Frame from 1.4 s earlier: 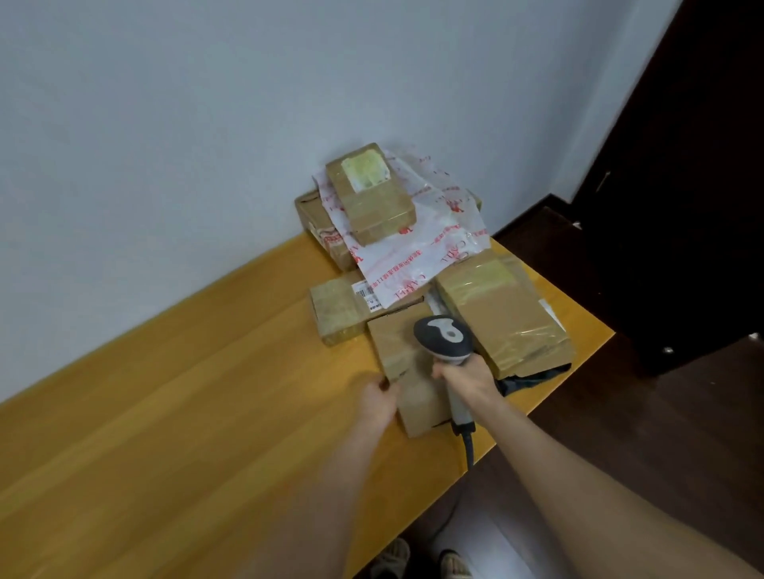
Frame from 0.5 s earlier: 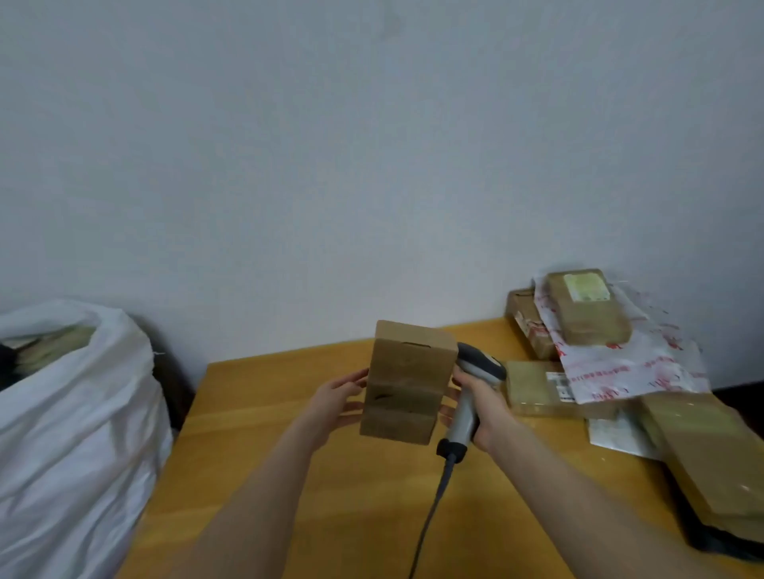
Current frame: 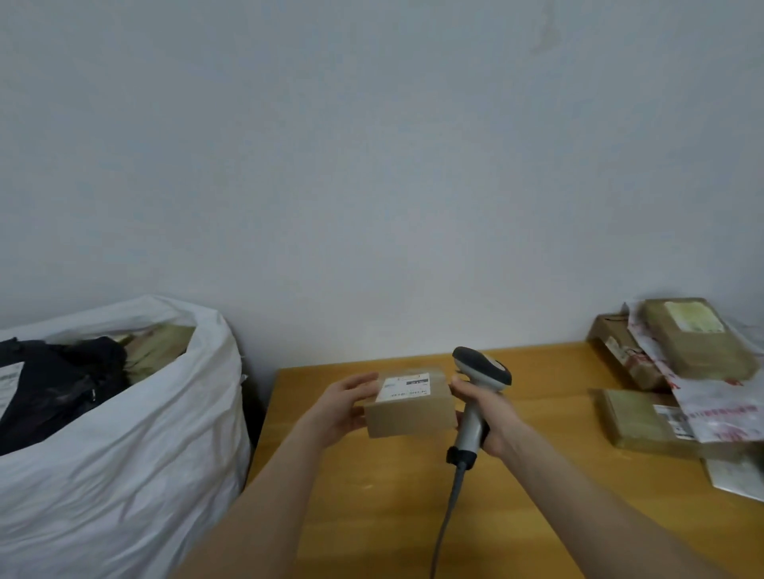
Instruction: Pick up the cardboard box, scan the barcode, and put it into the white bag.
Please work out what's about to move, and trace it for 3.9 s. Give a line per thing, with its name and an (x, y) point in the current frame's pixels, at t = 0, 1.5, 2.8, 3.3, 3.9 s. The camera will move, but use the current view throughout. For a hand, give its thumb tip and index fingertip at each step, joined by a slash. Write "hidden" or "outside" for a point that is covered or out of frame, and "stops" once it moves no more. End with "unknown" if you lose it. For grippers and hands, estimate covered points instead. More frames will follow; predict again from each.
gray and black barcode scanner: (479, 388) (416, 438) (135, 333) (49, 359) (142, 336)
brown cardboard box with white label: (411, 402) (354, 341) (19, 322) outside outside
left hand: (382, 388)/(384, 379) (336, 378)/(325, 368) outside outside (74, 327)/(73, 313)
right hand: (446, 381)/(447, 384) (397, 461)/(400, 471) (107, 347)/(108, 353) (16, 372)/(23, 376) (115, 330)/(123, 341)

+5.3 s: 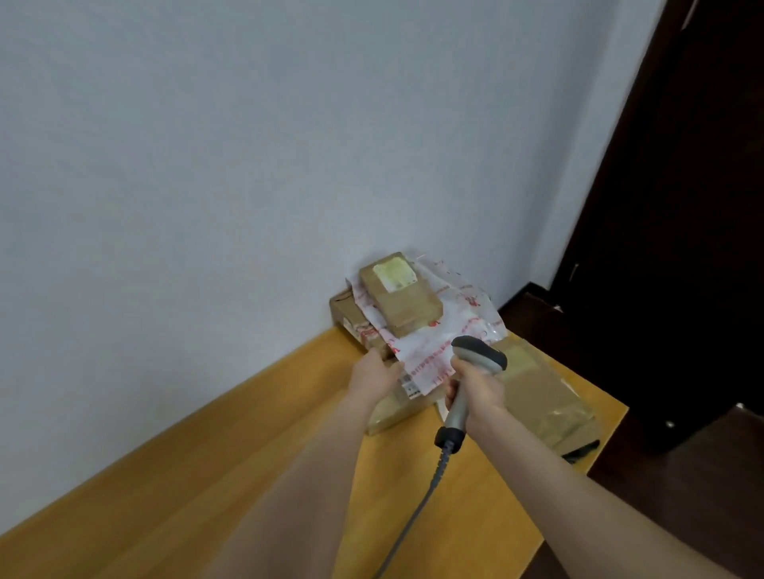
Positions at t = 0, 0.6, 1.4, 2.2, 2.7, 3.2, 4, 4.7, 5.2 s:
gray and black barcode scanner: (472, 372) (450, 298) (398, 293) (198, 429) (174, 451) (111, 512) (109, 516) outside outside
taped cardboard box with yellowish and white labels: (400, 294) (400, 292) (332, 311) (150, 474) (118, 492) (102, 505) (99, 511) outside hidden
left hand: (400, 362)/(386, 353) (397, 308)/(391, 313) (313, 359)/(301, 339) (91, 515)/(89, 490) (53, 540)/(78, 538) (52, 574)/(45, 549) outside/(42, 559) outside unknown
right hand: (450, 364)/(453, 377) (430, 295)/(434, 300) (378, 280)/(373, 296) (145, 436)/(163, 438) (132, 483)/(145, 469) (60, 539)/(73, 553) (77, 555)/(70, 568) outside outside

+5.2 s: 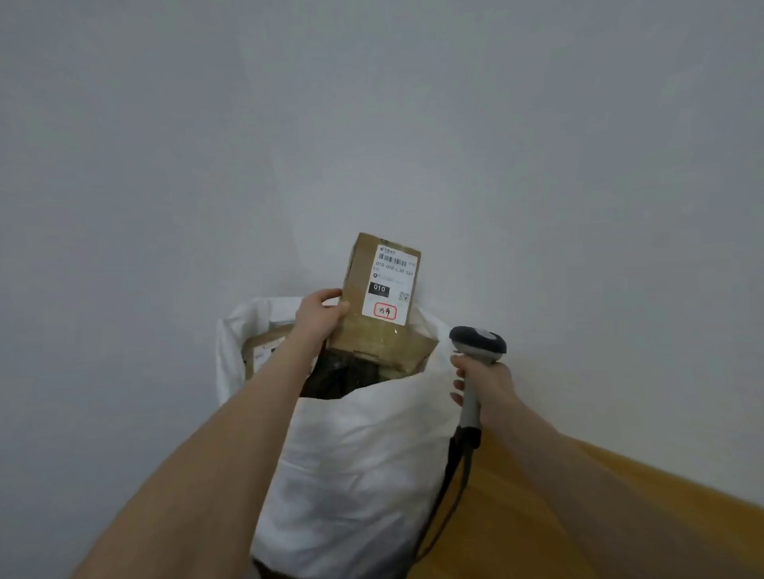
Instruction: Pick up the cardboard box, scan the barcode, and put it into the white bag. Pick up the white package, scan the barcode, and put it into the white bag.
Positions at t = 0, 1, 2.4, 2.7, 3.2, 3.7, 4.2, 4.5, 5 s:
gray and black barcode scanner: (475, 362) (619, 450) hidden hidden outside outside outside outside outside
taped cardboard box with yellowish and white labels: (376, 298) (317, 357) stops
left hand: (347, 306)/(341, 293) (516, 372)/(522, 350) outside outside outside outside outside/(686, 511) outside/(682, 563) (661, 527)/(641, 527)
right hand: (449, 364)/(455, 369) (593, 423)/(589, 436) unknown

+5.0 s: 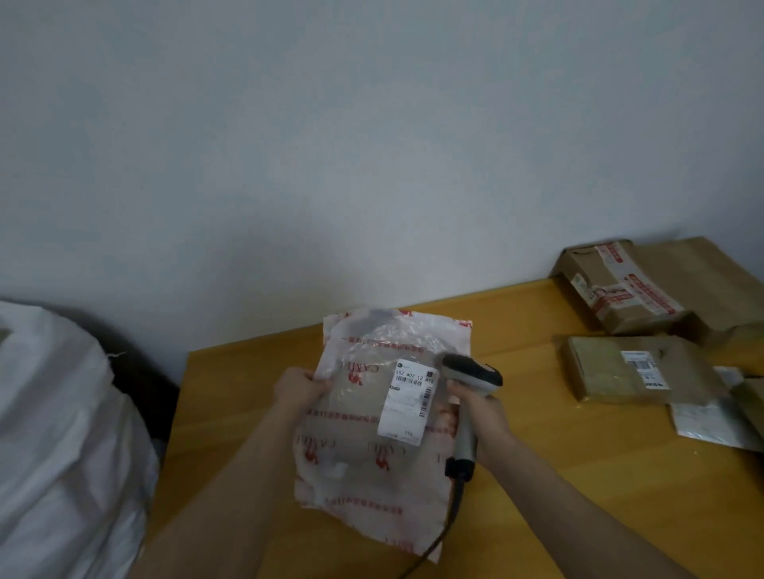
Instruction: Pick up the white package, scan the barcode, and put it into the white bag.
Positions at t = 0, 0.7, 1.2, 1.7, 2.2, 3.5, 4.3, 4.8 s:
gray and black barcode scanner: (469, 396) (439, 431) (439, 432) (257, 359) outside outside outside outside
white plastic package with red print: (380, 424) (341, 422) (340, 420) (158, 382) outside outside outside outside
large white woven bag: (69, 442) (69, 442) (69, 442) (69, 442) (69, 442) (69, 442) (18, 468) outside
left hand: (333, 379)/(324, 387) (276, 405)/(264, 406) (274, 404)/(262, 407) (14, 390)/(32, 420) outside outside outside outside
right hand: (443, 389)/(445, 397) (410, 454)/(415, 468) (411, 459)/(416, 476) (212, 392)/(226, 395) outside outside outside outside

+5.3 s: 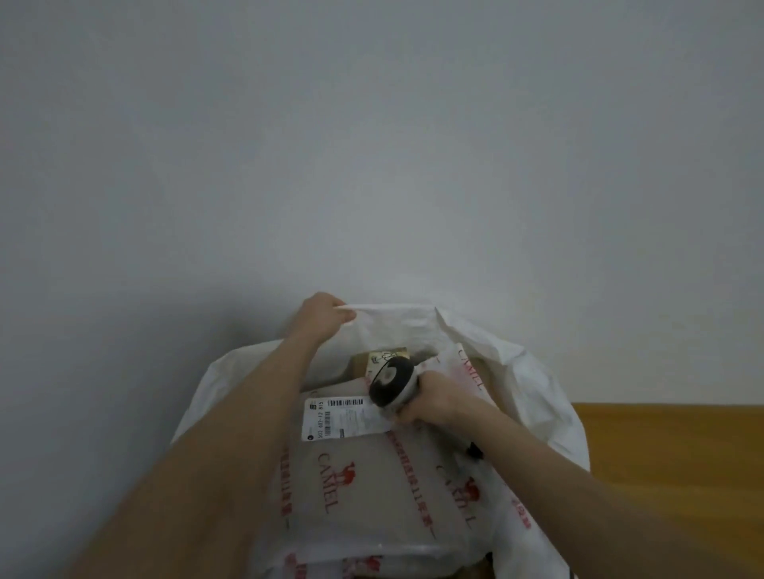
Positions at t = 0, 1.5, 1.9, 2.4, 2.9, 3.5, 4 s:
gray and black barcode scanner: (402, 389) (480, 480) (582, 528) (723, 475) (664, 392) (560, 331) (578, 289)
white plastic package with red print: (382, 478) (360, 458) (384, 438) stops
large white woven bag: (388, 460) outside outside outside (460, 578) (415, 442) (420, 429)
left hand: (352, 315)/(346, 315) outside outside (596, 557)/(557, 509) (515, 369)/(494, 361) (429, 329)/(402, 332) (395, 301)/(368, 284)
right hand: (392, 418)/(397, 402) (451, 523)/(466, 512) (547, 571)/(545, 536) (683, 484)/(696, 489) (635, 394)/(650, 402) (554, 365)/(558, 357) (562, 317)/(570, 304)

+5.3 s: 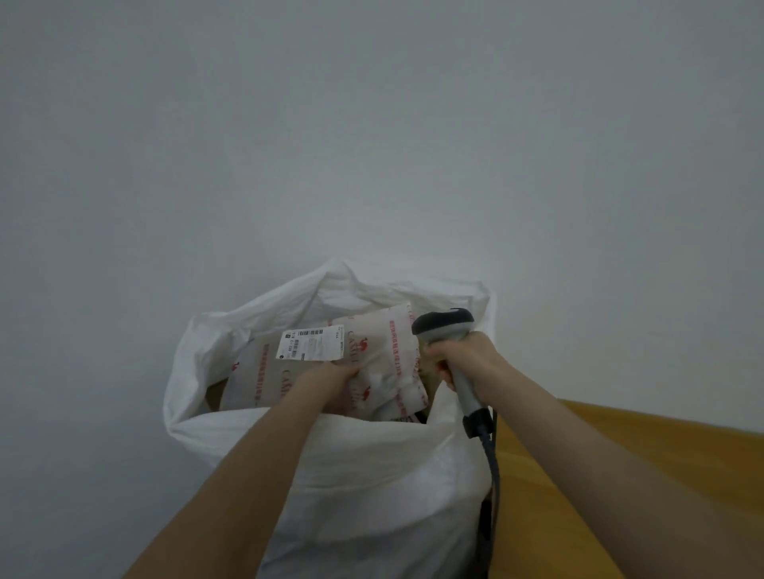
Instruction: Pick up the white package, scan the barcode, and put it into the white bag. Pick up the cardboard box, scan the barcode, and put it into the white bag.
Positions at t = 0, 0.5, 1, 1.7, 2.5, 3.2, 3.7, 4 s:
gray and black barcode scanner: (449, 343) (475, 360) (703, 521) hidden outside outside outside outside
white plastic package with red print: (328, 368) (321, 378) (305, 390) hidden hidden hidden hidden hidden
left hand: (352, 404)/(356, 368) (346, 384)/(345, 352) (554, 376)/(555, 346) outside outside outside outside outside
right hand: (429, 360)/(437, 358) (446, 362)/(453, 371) (661, 479)/(666, 512) outside outside outside outside outside

